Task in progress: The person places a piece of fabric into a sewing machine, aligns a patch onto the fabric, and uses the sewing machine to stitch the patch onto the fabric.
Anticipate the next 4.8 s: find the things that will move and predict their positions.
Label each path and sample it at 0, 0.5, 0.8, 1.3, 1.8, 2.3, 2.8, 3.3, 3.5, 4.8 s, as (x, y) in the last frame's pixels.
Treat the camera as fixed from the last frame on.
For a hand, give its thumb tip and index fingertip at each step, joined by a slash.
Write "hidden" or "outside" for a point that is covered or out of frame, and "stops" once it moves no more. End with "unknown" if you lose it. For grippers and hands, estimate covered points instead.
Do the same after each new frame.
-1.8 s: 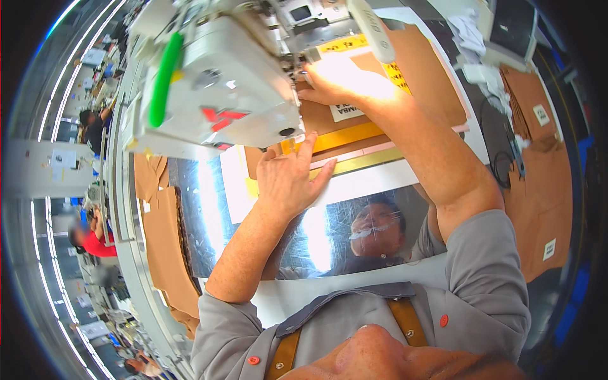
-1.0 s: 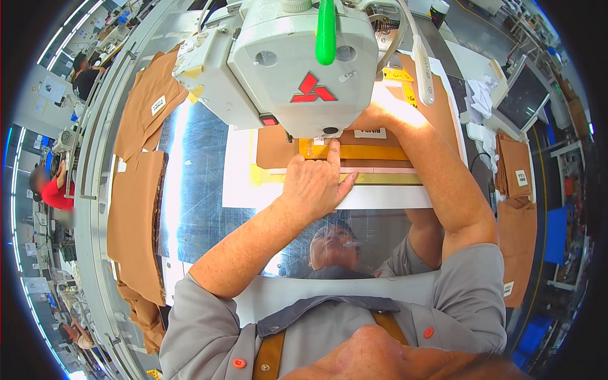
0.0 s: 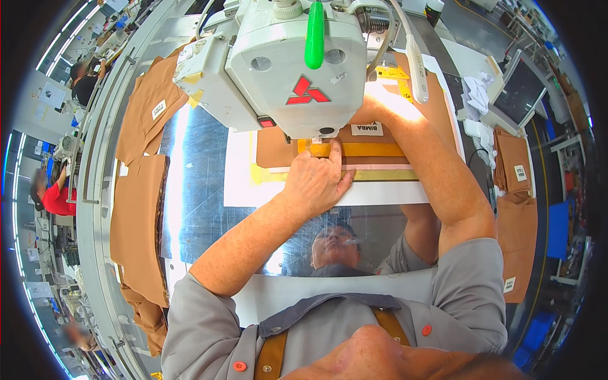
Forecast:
brown fabric panel with labelled pocket: (369, 121) (365, 135) (364, 144) (364, 162) (362, 174) (361, 172) (360, 172) (356, 173) (354, 172) (302, 171)
left hand: (350, 172)/(330, 141) (338, 195)/(323, 158) (337, 213)/(323, 171) (335, 239)/(325, 193) (331, 232)/(330, 195) (333, 194)/(325, 152) (330, 191)/(320, 151) (328, 191)/(316, 152) (323, 190)/(313, 151) (299, 186)/(277, 145)
right hand: (327, 128)/(332, 101) (330, 121)/(330, 105) (333, 133)/(328, 115) (336, 160)/(331, 136) (336, 176)/(328, 145) (371, 182)/(373, 149) (370, 187)/(382, 147) (373, 187)/(380, 146) (367, 187)/(378, 146) (336, 188)/(341, 147)

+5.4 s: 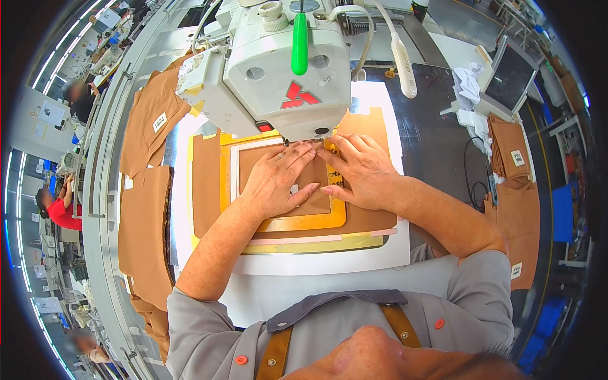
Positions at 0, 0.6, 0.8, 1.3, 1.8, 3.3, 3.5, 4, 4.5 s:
brown fabric panel with labelled pocket: (287, 173) (283, 176) (283, 176) (283, 176) (281, 166) (285, 122) (284, 120) (275, 129) (330, 113)
left hand: (312, 185)/(313, 152) (315, 191)/(319, 150) (315, 192)/(319, 150) (316, 192)/(320, 150) (315, 184)/(320, 154) (311, 172)/(308, 141) (303, 174)/(301, 142) (217, 162)/(206, 149) (233, 159)/(216, 142)
right hand: (324, 191)/(323, 148) (336, 231)/(331, 214) (337, 233)/(331, 215) (335, 234)/(329, 213) (334, 225)/(327, 201) (335, 169)/(335, 138) (336, 170)/(334, 138) (351, 167)/(351, 132) (399, 132)/(411, 111)

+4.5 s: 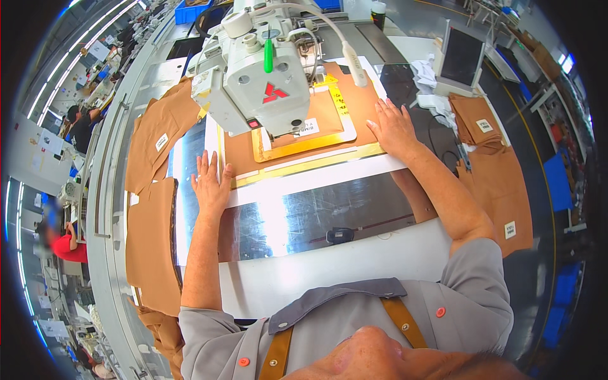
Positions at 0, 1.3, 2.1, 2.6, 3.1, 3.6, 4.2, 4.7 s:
brown fabric panel with labelled pocket: (306, 118) (344, 200) (344, 202) (343, 195) (342, 195) (346, 193) (347, 193) (409, 186)
left hand: (229, 167)/(213, 155) (267, 265)/(253, 270) (371, 239)/(380, 224) (381, 240)/(386, 206) (381, 241)/(385, 204) (343, 238)/(330, 200) (334, 262)/(313, 210) (361, 241)/(374, 230)
right hand: (367, 124)/(376, 105) (420, 206)/(433, 177) (393, 217)/(403, 195) (395, 210)/(398, 190) (392, 211)/(396, 191) (412, 206)/(415, 184) (417, 195)/(433, 172) (475, 158)/(477, 151)

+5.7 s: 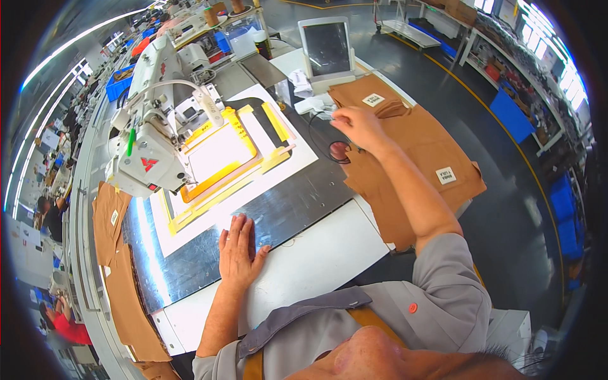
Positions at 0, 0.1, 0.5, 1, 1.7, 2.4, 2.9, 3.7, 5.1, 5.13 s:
thin white backing strip: hidden hidden (310, 103) (319, 101) (288, 127) (229, 193) (236, 179) (239, 183) (245, 178) (244, 177)
left hand: (267, 247)/(247, 221) (271, 247)/(249, 221) (284, 248)/(258, 214) (288, 246)/(262, 212) (265, 234)/(250, 210) (202, 207)/(192, 199) (241, 216)/(213, 193) (237, 209)/(213, 190) (240, 203)/(212, 186) (237, 202)/(208, 183)
right hand: (334, 125)/(336, 117) (311, 119)/(314, 111) (308, 108)/(311, 104) (318, 101)/(320, 100) (281, 125)/(283, 123) (256, 219)/(246, 192) (252, 207)/(247, 177) (249, 202)/(250, 168) (252, 186)/(257, 160) (251, 185)/(256, 159)

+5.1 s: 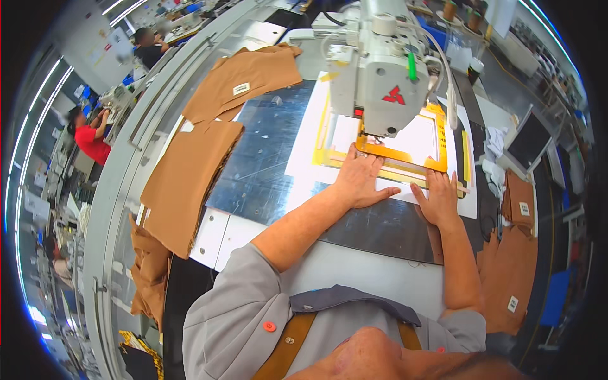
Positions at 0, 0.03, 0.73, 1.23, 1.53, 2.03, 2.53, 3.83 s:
plain brown fabric panel: (188, 180) (188, 180) (178, 178) (181, 177) (179, 180) (373, 227) (366, 236) (388, 191)
left hand: (397, 192)/(381, 152) (397, 189)/(382, 148) (220, 156)/(217, 155) (219, 154)/(218, 151) (210, 150)/(208, 150) (361, 271)/(370, 261) (367, 186)/(374, 166) (341, 113)/(340, 109)
right hand: (413, 186)/(429, 168) (413, 185)/(429, 167) (442, 170)/(451, 165) (448, 168)/(455, 163) (455, 168)/(460, 164) (444, 184)/(414, 188) (421, 207)/(424, 198) (443, 144)/(446, 149)

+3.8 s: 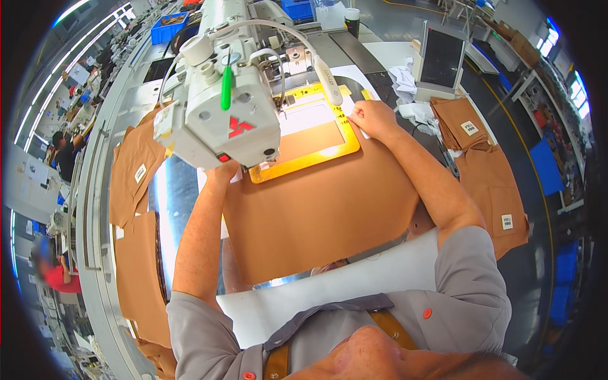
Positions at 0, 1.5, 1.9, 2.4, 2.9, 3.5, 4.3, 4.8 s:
plain brown fabric panel: (318, 195) (309, 138) (303, 137) stops
brown pocket patch with white label: (461, 123) (461, 123) (461, 123) (461, 123) (461, 123) (461, 123) (464, 123) (358, 210)
left hand: (234, 147)/(231, 144) (261, 231)/(236, 199) (265, 229)/(240, 196) (267, 227)/(238, 196) (264, 228)/(234, 199) (257, 229)/(229, 199) (249, 222)/(229, 200) (335, 245)/(337, 225)
right hand: (349, 117)/(356, 119) (385, 170)/(389, 146) (395, 172)/(393, 147) (393, 166)/(392, 144) (391, 168)/(391, 147) (387, 170)/(390, 150) (464, 129)/(465, 132) (351, 211)/(355, 204)

